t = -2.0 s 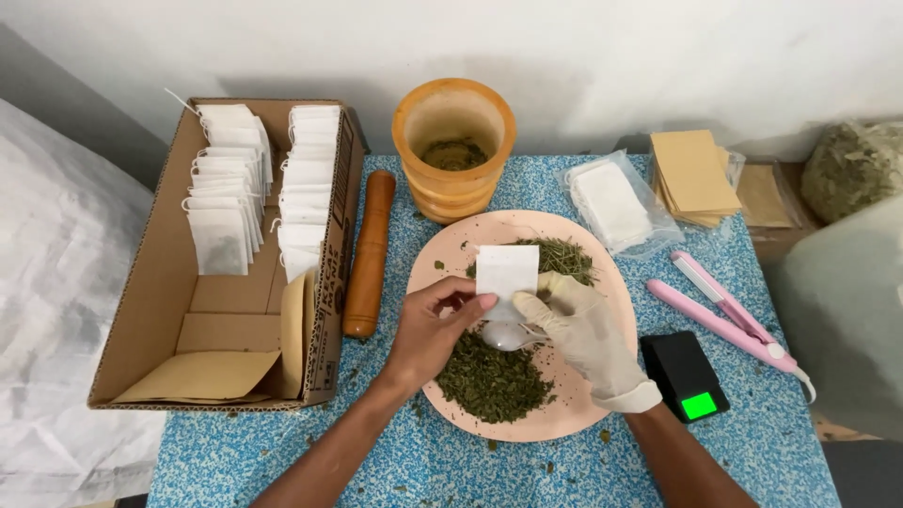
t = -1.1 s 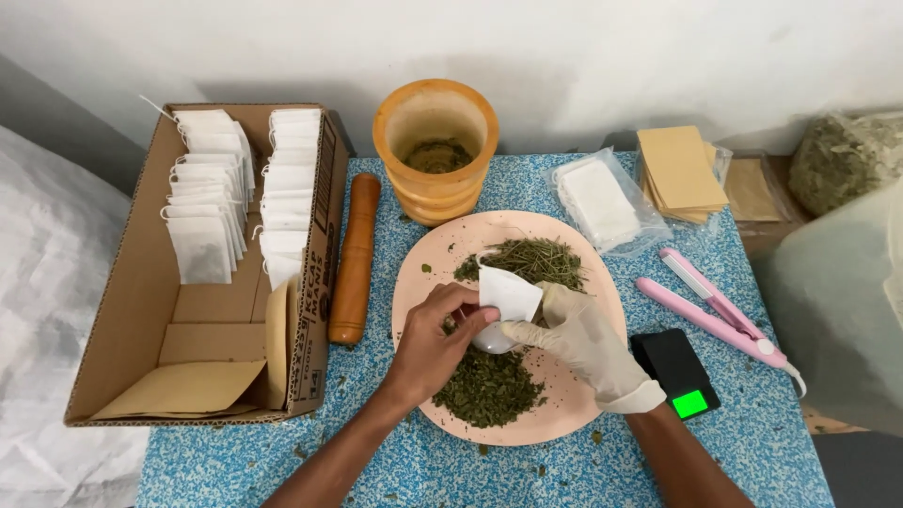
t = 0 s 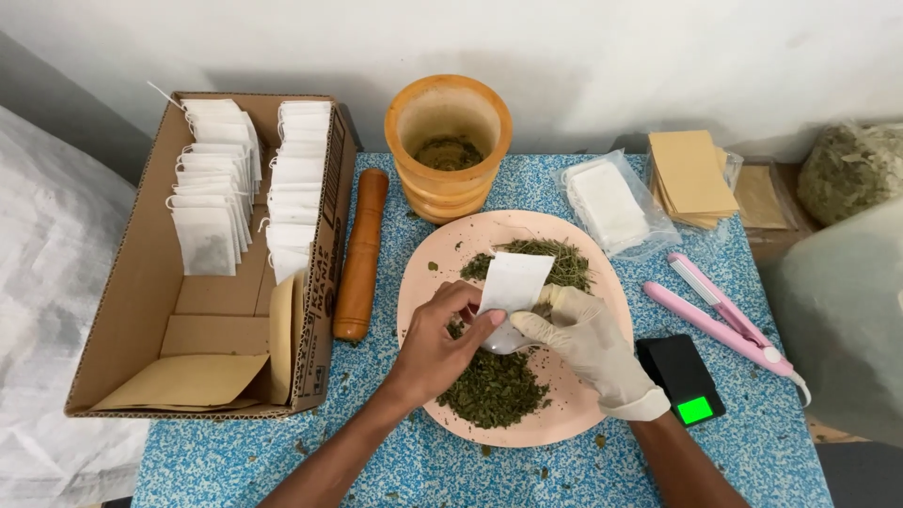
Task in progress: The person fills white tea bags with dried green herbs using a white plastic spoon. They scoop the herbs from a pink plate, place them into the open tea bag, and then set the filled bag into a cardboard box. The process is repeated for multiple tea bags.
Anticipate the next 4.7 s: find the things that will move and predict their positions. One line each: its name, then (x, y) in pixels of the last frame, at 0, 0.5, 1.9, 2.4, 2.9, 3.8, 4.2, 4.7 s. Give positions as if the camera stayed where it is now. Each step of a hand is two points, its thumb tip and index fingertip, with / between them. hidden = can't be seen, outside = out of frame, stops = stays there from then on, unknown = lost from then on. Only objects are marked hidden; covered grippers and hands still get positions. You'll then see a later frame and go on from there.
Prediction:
white tea bag filled with herbs: (514, 285) (514, 286) (518, 288) (517, 280) (509, 289) (515, 290) (506, 291) (503, 301)
right hand: (498, 333)/(494, 330) (477, 317)/(497, 308) (477, 315)/(496, 292) (496, 310)/(502, 306) (493, 315)/(501, 311) (501, 305)/(505, 313) (502, 311)/(504, 311) (495, 314)/(502, 306)

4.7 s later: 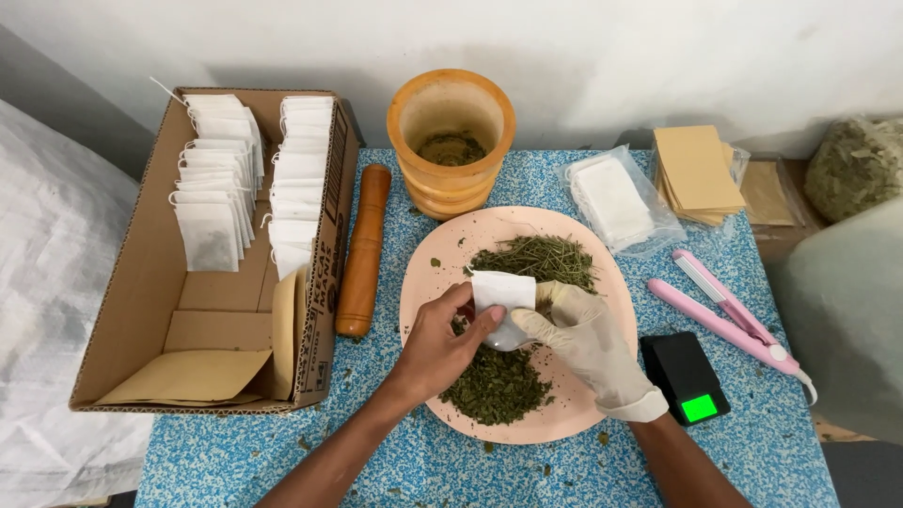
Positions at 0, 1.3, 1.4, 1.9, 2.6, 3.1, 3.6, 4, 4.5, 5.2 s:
white tea bag filled with herbs: (504, 299) (530, 326) (532, 326) (536, 319) (535, 310) (532, 304) (533, 304) (529, 310) (516, 305) (522, 311)
left hand: (502, 307)/(502, 304) (518, 337)/(516, 333) (520, 341)/(515, 332) (518, 346)/(518, 336) (515, 344)/(521, 324) (514, 340)/(517, 318) (512, 337)/(513, 314) (513, 328)/(513, 307) (498, 308)/(502, 311) (503, 315)/(506, 316)
right hand: (496, 312)/(503, 304) (531, 284)/(529, 287) (534, 283)/(531, 286) (537, 273)/(538, 270) (545, 276)/(541, 274) (544, 270)/(546, 266) (551, 268)/(548, 269) (546, 277)/(544, 275) (712, 365)/(702, 340) (718, 391)/(708, 360)

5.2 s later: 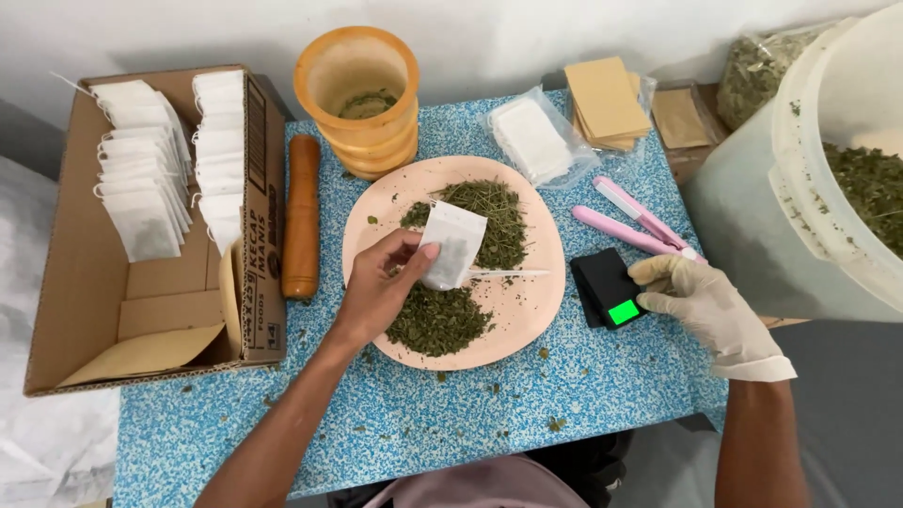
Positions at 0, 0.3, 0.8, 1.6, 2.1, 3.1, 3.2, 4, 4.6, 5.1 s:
white tea bag filled with herbs: (451, 246) (450, 246) (442, 240) (441, 253) (439, 251) (440, 259) (444, 257) (620, 261) stops
left hand: (432, 251)/(439, 253) (436, 252)/(441, 249) (430, 248)/(434, 236) (428, 239)/(427, 251) (429, 242)/(423, 252) (431, 249)/(429, 260) (440, 251)/(440, 256) (441, 252)/(450, 245) stops
right hand: (644, 297)/(634, 271) (556, 279)/(550, 259) (460, 224)/(458, 216) (451, 239)/(452, 234) (448, 237)/(447, 235) (452, 245)/(452, 240) (459, 242)/(460, 236) (642, 253)/(645, 255) (640, 260)/(660, 268) (639, 257)/(659, 278)

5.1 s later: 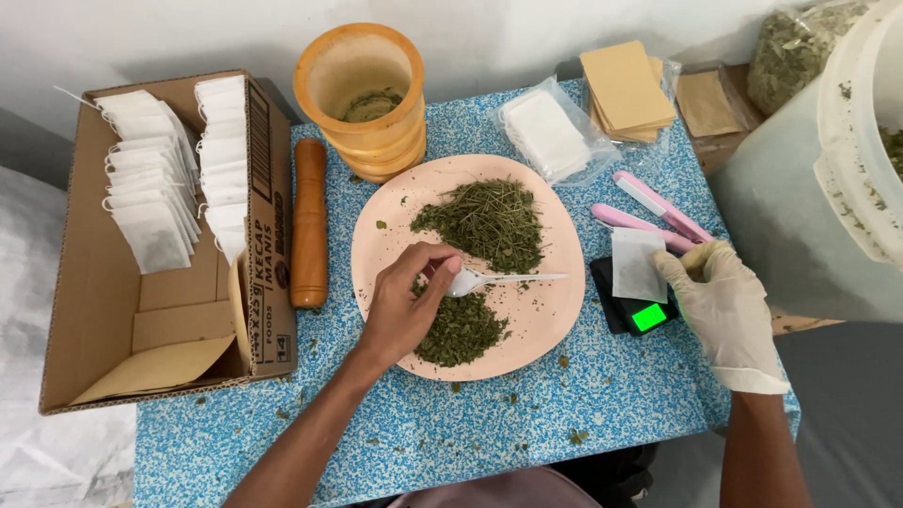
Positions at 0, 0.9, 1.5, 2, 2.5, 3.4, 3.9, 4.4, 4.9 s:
white tea bag filled with herbs: (639, 264) (531, 261) (323, 200) (170, 215) (193, 240) (161, 238) (154, 244) stops
left hand: (455, 268)/(463, 257) (477, 283)/(483, 261) (290, 210)/(307, 210) (115, 221)/(26, 152) (184, 271)/(135, 182) (180, 260)/(116, 190) (357, 200)/(317, 163) (557, 169)/(537, 157) (555, 164)/(557, 163)
right hand: (662, 257)/(684, 280) (540, 256)/(546, 233) (322, 201)/(339, 164) (178, 198)/(170, 179) (184, 234)/(190, 222) (161, 235)/(170, 222) (340, 194)/(338, 179) (601, 185)/(594, 176) (579, 178)/(576, 163)

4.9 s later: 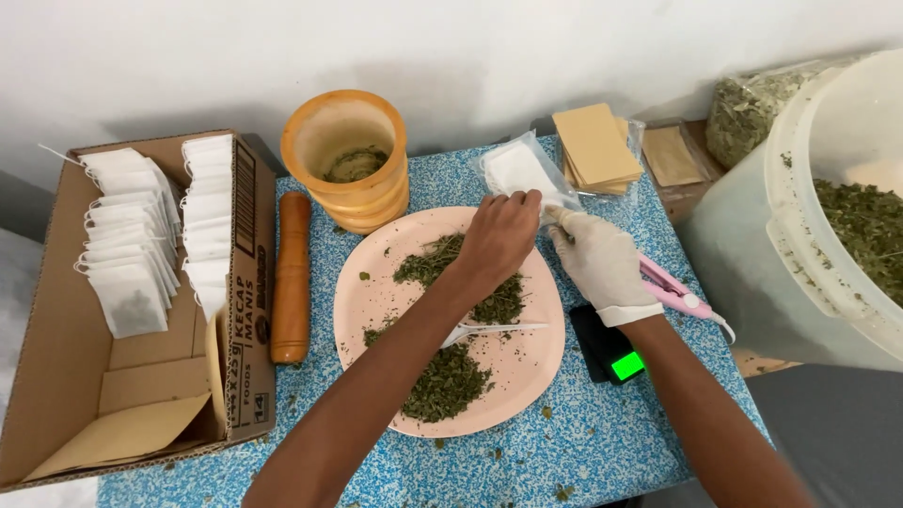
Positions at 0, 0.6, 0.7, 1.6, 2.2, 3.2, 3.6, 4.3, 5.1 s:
empty white drawstring tea bag: hidden hidden hidden (531, 246) (435, 284) (431, 299) (430, 308) (441, 350) (452, 321)
left hand: (530, 216)/(532, 215) (533, 213)/(534, 210) (534, 212)/(534, 215) (496, 259)/(497, 267) (438, 305)/(432, 315) (449, 323)/(450, 323) (450, 322)/(440, 270) (454, 344)/(456, 301) (464, 346)/(460, 294)
right hand: (554, 229)/(550, 214) (550, 222)/(550, 215) (552, 223)/(551, 217) (573, 239)/(571, 231) (452, 303)/(450, 286) (458, 308)/(451, 297) (456, 313)/(454, 310) (445, 346)/(456, 352) (455, 313)/(460, 321)

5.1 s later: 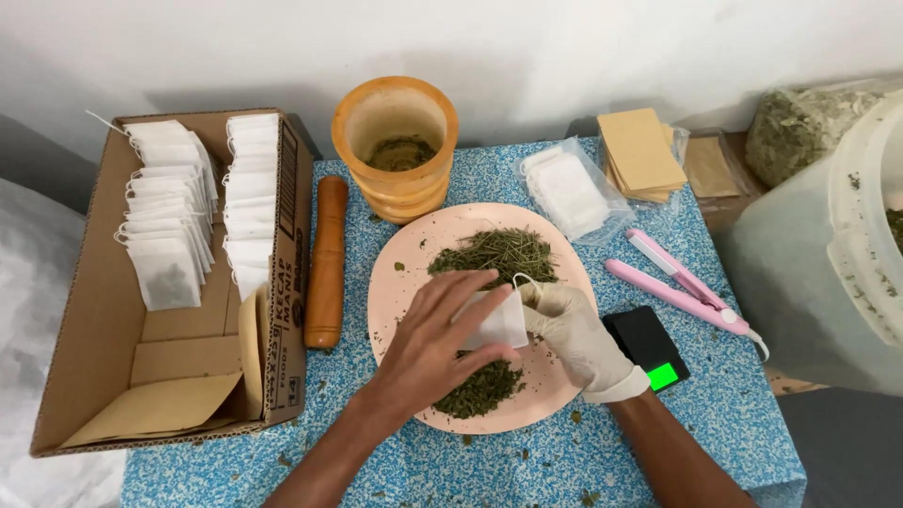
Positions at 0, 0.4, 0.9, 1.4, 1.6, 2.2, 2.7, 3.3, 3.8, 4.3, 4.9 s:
empty white drawstring tea bag: (495, 320) (503, 317) (487, 318) (488, 315) (484, 317) (455, 307) (427, 304) (418, 301) (431, 312) (432, 314) (432, 321)
white plastic spoon: (499, 332) (499, 332) (499, 332) (499, 332) (499, 332) (499, 332) (500, 313) (509, 329) (548, 316) (511, 317) (538, 303)
left hand: (507, 347)/(509, 294) (506, 341)/(511, 300) (478, 316)/(491, 290) (484, 319)/(492, 288) (502, 345)/(496, 287) (456, 335)/(463, 287) (437, 328)/(431, 283) (426, 330)/(421, 278) (440, 338)/(434, 289) (440, 341)/(436, 292) (441, 347)/(437, 296)
right hand: (498, 312)/(501, 320) (495, 310)/(498, 314) (498, 305)/(497, 294) (484, 346)/(479, 326) (485, 333)/(478, 317) (530, 321)/(514, 300) (521, 328)/(525, 323) (593, 411)/(513, 336) (556, 278)/(545, 304) (529, 286)/(517, 306) (565, 268)/(549, 285)

